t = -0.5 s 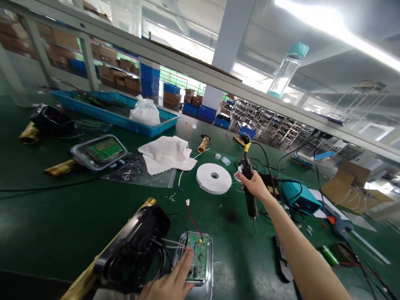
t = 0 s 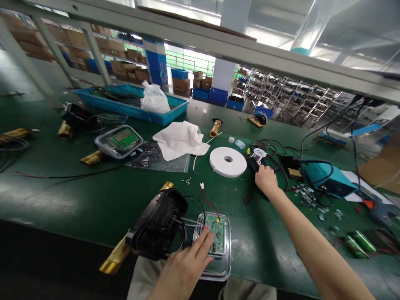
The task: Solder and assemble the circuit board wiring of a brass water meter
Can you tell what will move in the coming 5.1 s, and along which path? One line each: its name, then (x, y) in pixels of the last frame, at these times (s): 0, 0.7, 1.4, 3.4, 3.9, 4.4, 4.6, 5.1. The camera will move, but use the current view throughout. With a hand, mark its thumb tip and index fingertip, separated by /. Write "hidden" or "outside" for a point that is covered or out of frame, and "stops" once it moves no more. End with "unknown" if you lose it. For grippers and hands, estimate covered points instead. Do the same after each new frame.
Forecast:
brass water meter with black housing: (156, 225) (156, 225) (157, 220) (186, 224) stops
clear cover with green circuit board: (213, 243) (213, 249) (211, 251) (235, 269) stops
green battery with red lead: (354, 246) (354, 246) (354, 246) hidden outside (293, 265) (291, 263) (286, 268)
left hand: (205, 250)/(212, 234) outside (132, 227)/(134, 214) (228, 192)/(218, 187) (253, 218)/(250, 216) (258, 224)/(252, 203) (259, 229)/(260, 228) (255, 241)/(259, 222)
right hand: (250, 170)/(252, 165) (233, 260)/(232, 239) (229, 269)/(222, 248) unknown

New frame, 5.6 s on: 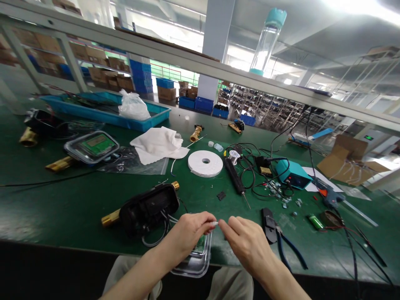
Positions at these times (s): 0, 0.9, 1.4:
left hand: (215, 222)/(217, 229) (203, 236)/(210, 235) (197, 211)/(200, 212)
right hand: (226, 230)/(221, 229) (225, 239)/(216, 240) (234, 226)/(234, 231)

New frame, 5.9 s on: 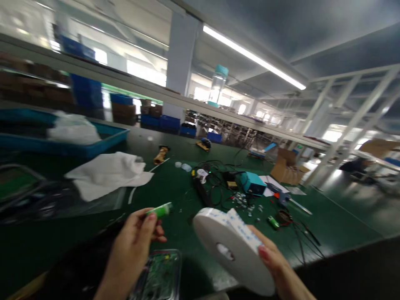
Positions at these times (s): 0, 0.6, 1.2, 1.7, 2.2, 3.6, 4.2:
green battery with red lead: (160, 212) (168, 237) (170, 240) (169, 249) (167, 249) (144, 247) (160, 251)
white roll of foam tape: (231, 250) (217, 224) (222, 219) (221, 217) (221, 217) (169, 190) (170, 192)
left hand: (155, 213)/(155, 213) (170, 248)/(170, 232) (169, 253)/(169, 237) (180, 244)/(177, 236) (176, 244)/(177, 239) (146, 248)/(154, 239) (165, 257)/(166, 247)
right hand: (255, 251)/(229, 230) (205, 259)/(200, 232) (199, 253)/(197, 227) (190, 257)/(195, 225) (189, 256)/(193, 222) (157, 203)/(162, 191) (172, 240)/(168, 241)

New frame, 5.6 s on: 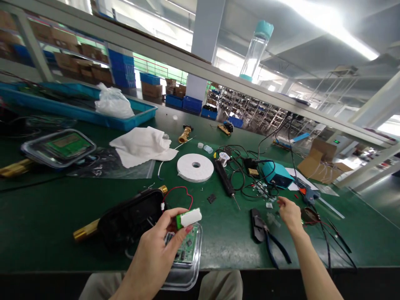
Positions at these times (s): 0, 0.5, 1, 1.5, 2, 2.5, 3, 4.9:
brass water meter with black housing: (129, 221) (129, 221) (129, 221) (129, 221) (128, 222) (128, 222) (128, 218) (138, 215)
green battery with red lead: (189, 219) (171, 229) (148, 279) (117, 235) (111, 236) (115, 233) hidden (121, 228)
left hand: (191, 223)/(186, 213) (163, 242)/(174, 226) (139, 276)/(147, 256) (82, 268)/(75, 243) (99, 242)/(99, 221) (98, 241)/(100, 220) (111, 233)/(102, 218) (121, 218)/(116, 218)
right hand: (281, 199)/(279, 198) (194, 247)/(183, 231) (155, 266)/(150, 262) (138, 233)/(129, 228) (121, 243)/(111, 238) (116, 234)/(113, 235) (118, 226)/(115, 227) unknown

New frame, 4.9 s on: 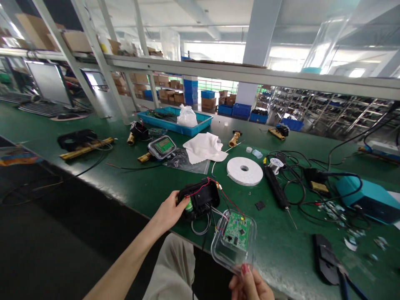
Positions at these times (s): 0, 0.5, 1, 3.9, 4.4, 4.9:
brass water meter with black housing: (199, 198) (184, 194) (76, 167) (121, 144) stops
green battery with red lead: (188, 204) (171, 205) (64, 181) hidden hidden hidden
brass water meter with black housing: (81, 143) (81, 143) (81, 143) (108, 174) (213, 212) (213, 219)
green circuit board with LCD: hidden hidden hidden hidden (209, 185) (206, 193)
left hand: (189, 197)/(186, 196) (171, 196)/(174, 196) (66, 177)/(79, 179) (32, 187)/(6, 156) (208, 227)/(207, 212) (209, 222)/(207, 210)

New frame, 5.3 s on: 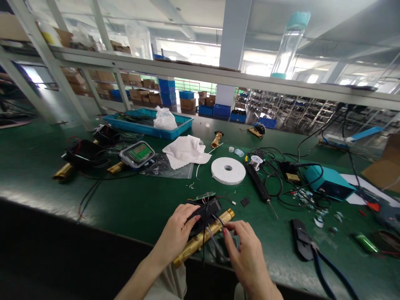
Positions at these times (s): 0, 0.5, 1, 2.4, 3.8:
brass water meter with black housing: (204, 223) (207, 229) (207, 231) (212, 231) (215, 236)
green circuit board with LCD: (205, 197) (223, 204) (227, 203) (216, 193) (218, 195)
left hand: (198, 215)/(204, 212) (196, 234)/(204, 221) (224, 197)/(222, 199) (213, 190)/(214, 185) (215, 190)/(216, 188)
right hand: (227, 231)/(223, 231) (227, 227)/(226, 239) (236, 241)/(230, 245) (229, 249)/(222, 249) (228, 256)/(225, 264)

